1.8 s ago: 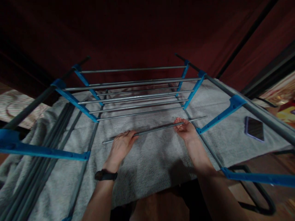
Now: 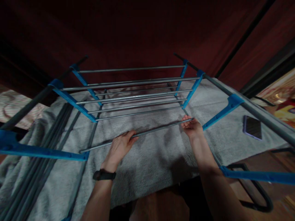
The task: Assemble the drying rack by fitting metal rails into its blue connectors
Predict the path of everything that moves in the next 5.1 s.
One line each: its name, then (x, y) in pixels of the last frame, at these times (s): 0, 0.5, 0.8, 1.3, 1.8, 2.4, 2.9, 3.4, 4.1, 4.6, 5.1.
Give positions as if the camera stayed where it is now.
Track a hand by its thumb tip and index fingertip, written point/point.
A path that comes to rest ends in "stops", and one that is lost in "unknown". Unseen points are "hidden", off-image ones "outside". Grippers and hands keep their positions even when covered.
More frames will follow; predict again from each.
grey metal rail: (141, 134) (141, 134) (141, 134) (143, 134) (144, 133) (145, 134) (146, 133) (151, 131) (154, 131) (151, 132) (151, 132)
right hand: (192, 120)/(190, 117) (192, 120)/(192, 117) (192, 119)/(192, 118) (191, 120)/(190, 118) (191, 120)/(193, 117) (189, 120)/(190, 118) (183, 120)/(184, 118) (187, 120)/(188, 117) (178, 122)/(179, 119) stops

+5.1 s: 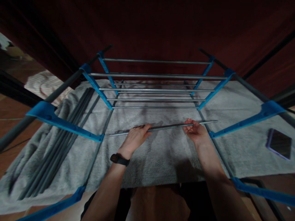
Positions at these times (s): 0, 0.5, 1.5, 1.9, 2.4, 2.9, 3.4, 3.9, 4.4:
grey metal rail: (162, 127) (160, 128) (157, 130) stops

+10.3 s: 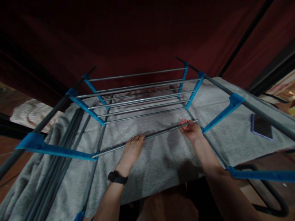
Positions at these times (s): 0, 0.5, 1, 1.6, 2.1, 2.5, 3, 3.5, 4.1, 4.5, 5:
grey metal rail: (147, 137) (145, 138) (147, 137) (149, 137) (148, 137) (149, 136) (153, 133) (154, 131) (154, 133) stops
left hand: (143, 141)/(145, 140) (145, 141)/(146, 140) (145, 141)/(147, 138) (146, 141)/(147, 140) (146, 140)/(147, 138) (148, 141)/(148, 139) (138, 139)/(140, 138) (132, 139)/(133, 139) (131, 141)/(133, 139) stops
right hand: (188, 123)/(187, 120) (194, 123)/(192, 120) (199, 123)/(196, 120) (201, 123)/(198, 119) (200, 123)/(196, 119) (191, 123)/(187, 121) (191, 123)/(187, 121) (190, 122)/(188, 120) (187, 123)/(187, 121) stops

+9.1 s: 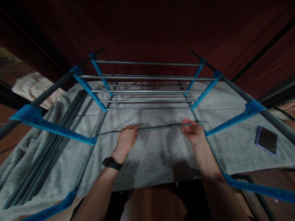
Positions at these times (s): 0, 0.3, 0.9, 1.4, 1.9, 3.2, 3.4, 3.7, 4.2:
grey metal rail: (153, 128) (152, 129) (151, 129) (151, 129) (150, 129) (148, 128) stops
left hand: (136, 132)/(137, 131) (138, 133)/(139, 132) (139, 133)/(140, 132) (139, 133)/(141, 131) (141, 131)/(141, 130) (143, 130)/(143, 127) stops
right hand: (188, 123)/(190, 120) (187, 123)/(188, 120) (187, 123)/(188, 120) (186, 123)/(188, 120) (188, 123)/(189, 120) (195, 123)/(197, 120) (192, 123)/(194, 120) (191, 123)/(193, 120) (198, 124)/(199, 120)

